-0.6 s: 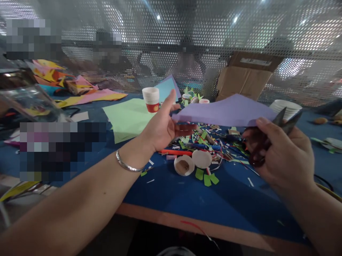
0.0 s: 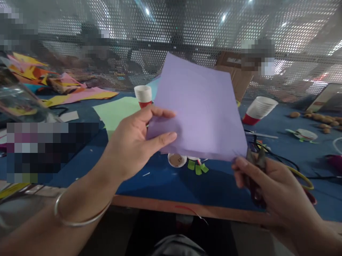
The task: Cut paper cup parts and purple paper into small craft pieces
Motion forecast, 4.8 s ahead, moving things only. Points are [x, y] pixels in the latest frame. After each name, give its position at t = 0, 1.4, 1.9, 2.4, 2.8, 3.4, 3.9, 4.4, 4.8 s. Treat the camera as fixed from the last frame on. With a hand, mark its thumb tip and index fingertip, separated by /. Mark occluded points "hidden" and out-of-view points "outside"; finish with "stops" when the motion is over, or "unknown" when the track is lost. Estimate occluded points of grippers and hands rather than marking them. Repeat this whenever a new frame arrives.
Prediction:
purple paper sheet: [198, 108] [191, 114] [187, 88] [207, 73] [206, 103] [190, 101] [197, 91] [190, 51] [197, 71]
dark-bladed scissors: [256, 171] hidden hidden hidden [229, 152] [224, 153] [228, 143] [221, 125] [225, 125]
left hand: [177, 132]/[173, 115] [174, 115]/[179, 95] [173, 105]/[171, 66] [177, 90]/[166, 82] [198, 116]/[200, 114] [189, 110]/[191, 107] [193, 112]/[194, 108] [193, 103]/[196, 105] [205, 120]/[199, 130]

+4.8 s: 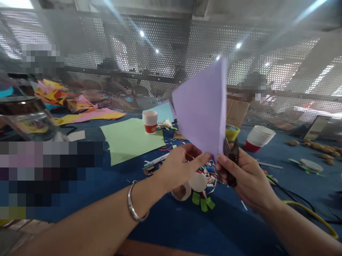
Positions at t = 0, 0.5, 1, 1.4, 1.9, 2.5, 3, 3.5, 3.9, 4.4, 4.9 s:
purple paper sheet: [203, 108] [213, 111] [223, 125] [229, 146] [192, 174] [187, 193] [191, 185] [191, 185] [189, 181] [189, 178] [191, 178]
dark-bladed scissors: [231, 158] [229, 158] [227, 170] [234, 189] [244, 216] outside [253, 240] [251, 241] [259, 236] [268, 252] outside
left hand: [212, 152]/[205, 160] [193, 139]/[180, 136] [183, 132]/[179, 111] [191, 149]/[252, 120] [173, 211]/[173, 208] outside [165, 219]/[154, 228] [159, 217]/[150, 212] [208, 254]/[217, 225] [208, 228]/[205, 232] [209, 248]/[233, 235]
right hand: [218, 156]/[220, 159] [214, 156]/[216, 164] [216, 169]/[219, 174] [230, 206]/[228, 210] [246, 245]/[236, 239] [250, 254]/[243, 252] [239, 237]/[246, 249] [239, 237]/[240, 240] [242, 237]/[246, 239] outside/[249, 235] outside/[248, 239]

